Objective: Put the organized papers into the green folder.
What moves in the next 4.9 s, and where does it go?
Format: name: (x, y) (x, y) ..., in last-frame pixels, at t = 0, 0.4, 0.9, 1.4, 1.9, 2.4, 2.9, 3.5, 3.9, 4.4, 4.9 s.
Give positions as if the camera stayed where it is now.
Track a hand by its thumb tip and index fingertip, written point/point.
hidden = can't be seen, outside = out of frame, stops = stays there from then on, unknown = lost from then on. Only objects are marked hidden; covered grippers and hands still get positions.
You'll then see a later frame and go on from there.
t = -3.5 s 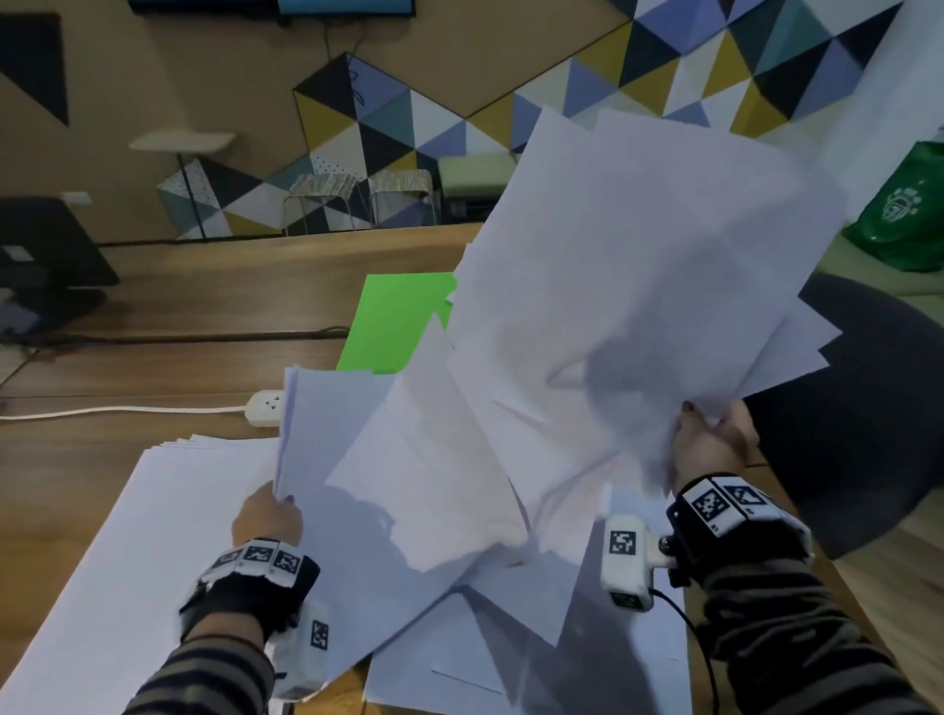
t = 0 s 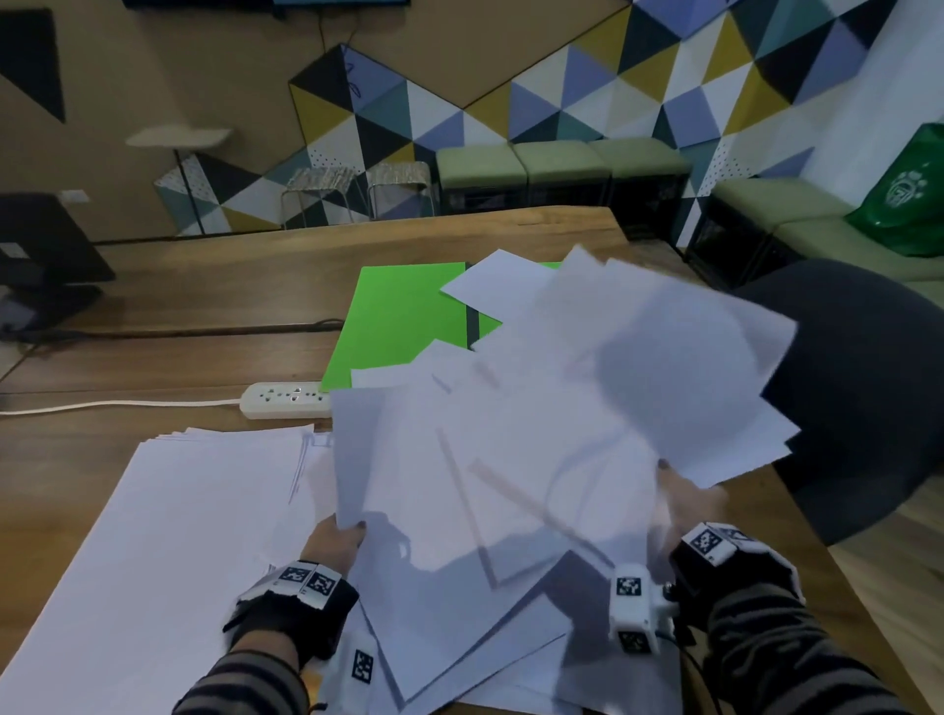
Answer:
bunch of white paper sheets: (546, 427) (552, 394) (495, 493) (488, 502) (492, 502) (488, 512) (488, 508) (479, 504) (479, 510) (473, 508) (470, 504)
left hand: (378, 528)/(374, 538) (375, 530)/(367, 538) (368, 472)/(380, 498) (373, 490)/(375, 508) (354, 502)/(347, 526) (354, 506)/(357, 514) (366, 504)/(358, 512) (364, 491)/(359, 488) (364, 502)/(359, 498) (370, 526)/(357, 503) (369, 524)/(358, 505)

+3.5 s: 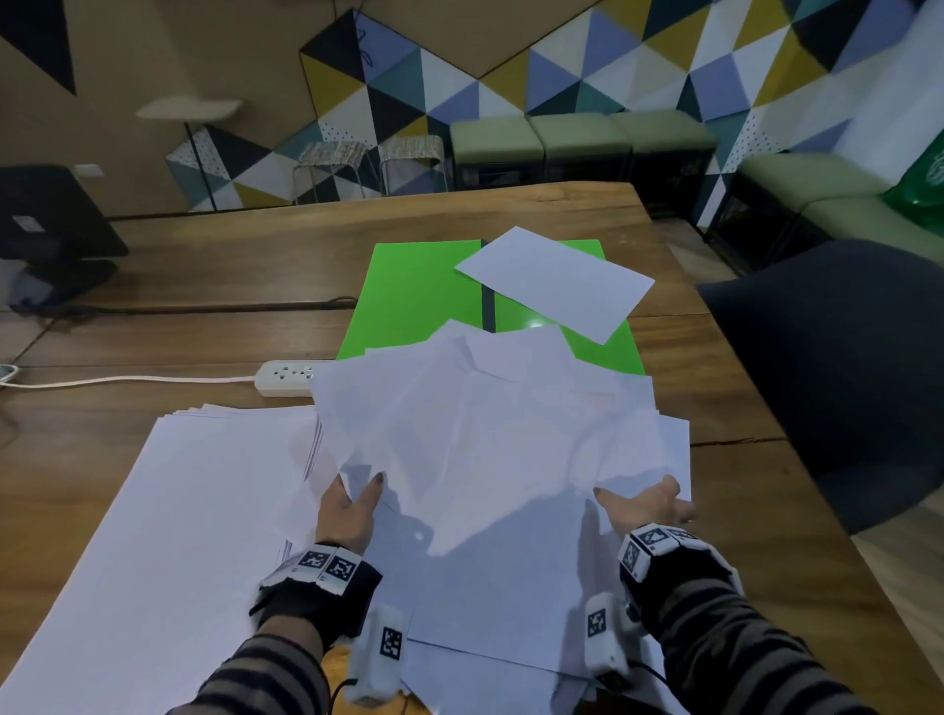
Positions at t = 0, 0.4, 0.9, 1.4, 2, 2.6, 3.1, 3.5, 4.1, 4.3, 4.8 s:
bunch of white paper sheets: (494, 486) (493, 492) (487, 490) (484, 486) (487, 465) (490, 493) (530, 237) (520, 363) (429, 378) (333, 472) (222, 553)
left hand: (379, 471)/(373, 467) (378, 481)/(373, 477) (384, 505)/(372, 482) (384, 503)/(372, 484) (384, 476)/(393, 476) (444, 486)/(430, 457) (438, 316)/(402, 286) (437, 385)/(395, 333) (339, 387)/(321, 364) (240, 434)/(229, 405) (185, 494)/(159, 447)
right hand: (596, 492)/(666, 484) (595, 489)/(635, 483) (571, 494)/(631, 456) (568, 490)/(601, 471) (572, 421)/(573, 390) (545, 473)/(581, 455) (572, 351)/(586, 341) (550, 393)/(617, 344) (479, 413)/(499, 381) (381, 461)/(395, 436) (297, 530)/(317, 502)

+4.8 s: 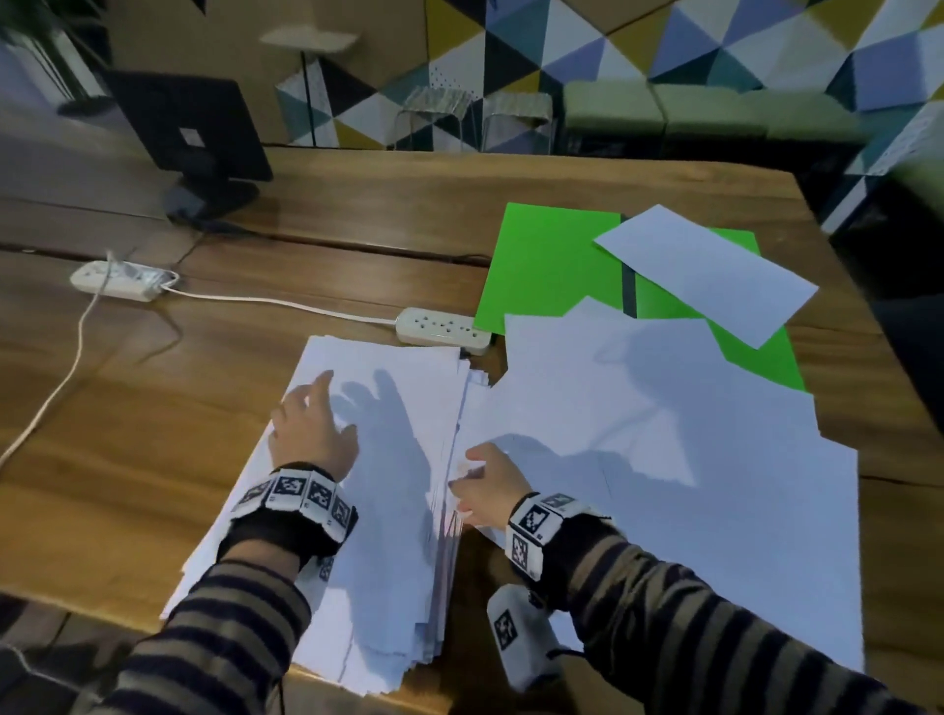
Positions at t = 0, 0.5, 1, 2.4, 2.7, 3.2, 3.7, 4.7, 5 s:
loose white paper sheets: (664, 464) (653, 485) (684, 488) (703, 485) (706, 488) (714, 478) (698, 487) (690, 489) (671, 486)
left hand: (350, 425)/(328, 375) (516, 418)/(500, 377) (557, 415)/(527, 402) (587, 468)/(576, 451) (583, 508)/(582, 506) (575, 496)/(579, 489) (589, 452)/(546, 439) (594, 448)/(578, 426) (548, 487)/(541, 472)
right hand: (451, 481)/(462, 457) (755, 507)/(767, 497) (799, 504)/(829, 517) (742, 511)/(786, 501) (774, 517)/(826, 536) (797, 528)/(822, 541) (791, 511)/(827, 521) (761, 493)/(774, 519) (754, 503)/(755, 512)

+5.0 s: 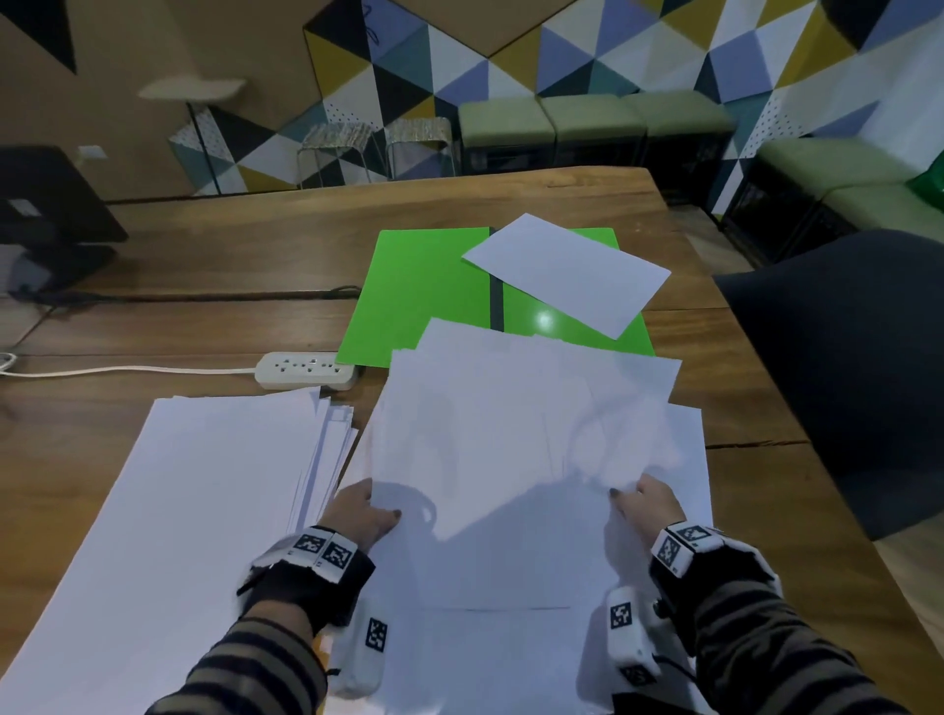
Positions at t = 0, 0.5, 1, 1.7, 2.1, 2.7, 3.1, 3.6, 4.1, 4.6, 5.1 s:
loose white paper sheets: (509, 494) (517, 499) (533, 500) (517, 476) (503, 482) (473, 458) (432, 390) (516, 479) (529, 489) (520, 432) (488, 401)
left hand: (401, 516)/(404, 500) (457, 527)/(462, 501) (408, 446)/(357, 425) (400, 452)/(401, 451) (389, 464)/(394, 467) (415, 473)/(408, 448) (361, 417)/(359, 411) (443, 476)/(440, 474) (492, 472)/(462, 462) (465, 455)/(460, 456) (425, 415)/(420, 420)
right hand: (613, 490)/(616, 499) (557, 496)/(581, 486) (612, 520)/(620, 492) (580, 484)/(588, 465) (571, 471)/(577, 463) (529, 471)/(530, 445) (638, 452)/(668, 454) (599, 514)/(629, 492) (593, 467)/(626, 467) (590, 457)/(590, 414) (595, 351)/(592, 355)

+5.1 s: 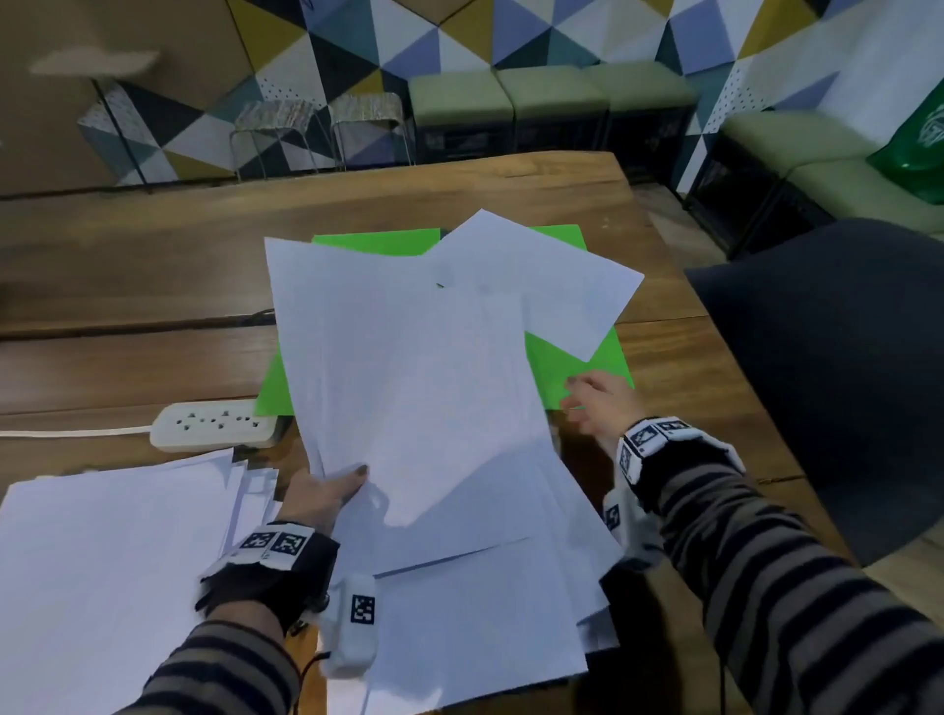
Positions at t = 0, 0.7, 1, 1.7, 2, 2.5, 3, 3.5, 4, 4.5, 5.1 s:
loose white paper sheets: (443, 450) (438, 454) (434, 470) (471, 533) (466, 500) (532, 224) (517, 372) (479, 397) (461, 462) (468, 440) (455, 481)
single white paper sheet: (538, 280) (526, 279) (562, 394) (495, 580) hidden hidden hidden hidden hidden hidden hidden
left hand: (366, 476)/(362, 479) (375, 461)/(366, 459) (387, 476)/(366, 473) (399, 536)/(389, 530) (414, 546)/(401, 542) (413, 430)/(405, 404) (393, 524)/(375, 427) (393, 484)/(351, 440) (396, 579)/(358, 478) (379, 537)/(332, 462) (353, 531)/(323, 470)
right hand: (564, 385)/(561, 389) (584, 352)/(582, 354) (491, 432)/(483, 429) outside/(469, 646) (578, 507)/(620, 463) (639, 397)/(658, 352) (646, 547)/(637, 401) (612, 465)/(663, 418) (547, 510)/(590, 446) (564, 499)/(598, 437) (542, 494)/(588, 412)

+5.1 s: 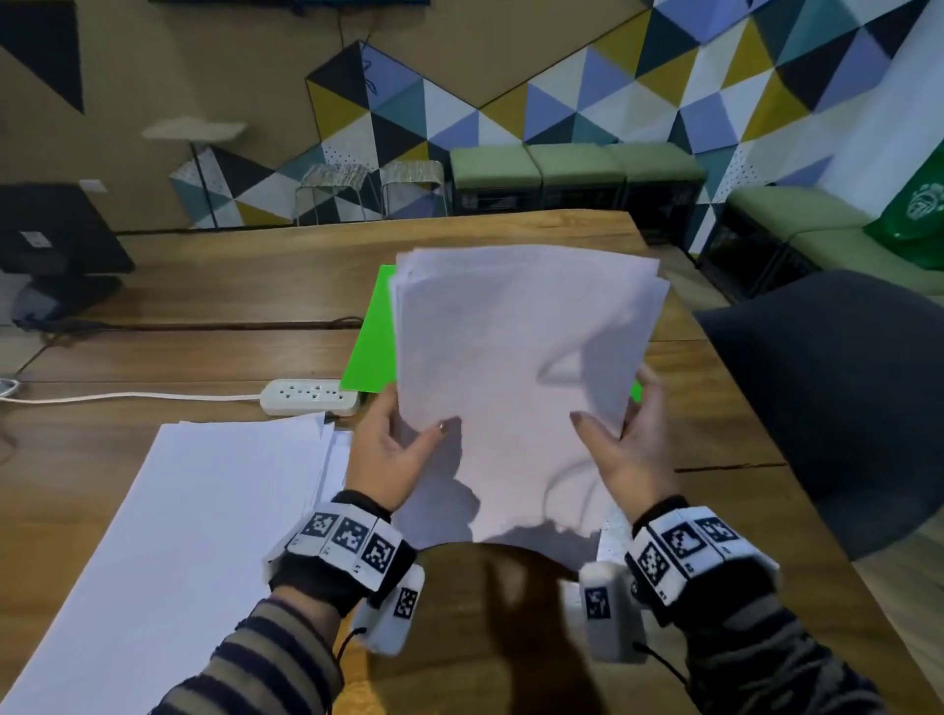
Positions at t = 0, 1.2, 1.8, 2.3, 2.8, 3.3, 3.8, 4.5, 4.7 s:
loose white paper sheets: (516, 398) (239, 577) hidden hidden hidden hidden hidden hidden hidden
thick stack of white paper: (184, 553) (236, 593) (295, 598) (425, 529) (553, 321) (585, 344) (579, 406) (579, 398) (574, 388)
left hand: (452, 419)/(431, 384) (171, 534)/(122, 578) (252, 570)/(189, 548) (364, 504)/(329, 500) (474, 392)/(460, 365) (503, 415)/(491, 399) (525, 450)/(483, 383) (514, 452)/(474, 402) (509, 440)/(466, 381)
right hand: (574, 415)/(606, 361) (303, 525)/(341, 526) (346, 568)/(359, 564) (487, 533)/(486, 524) (602, 425)/(620, 393) (610, 423)/(640, 398) (626, 439)/(663, 391) (615, 461)/(643, 424) (631, 425)/(705, 370)

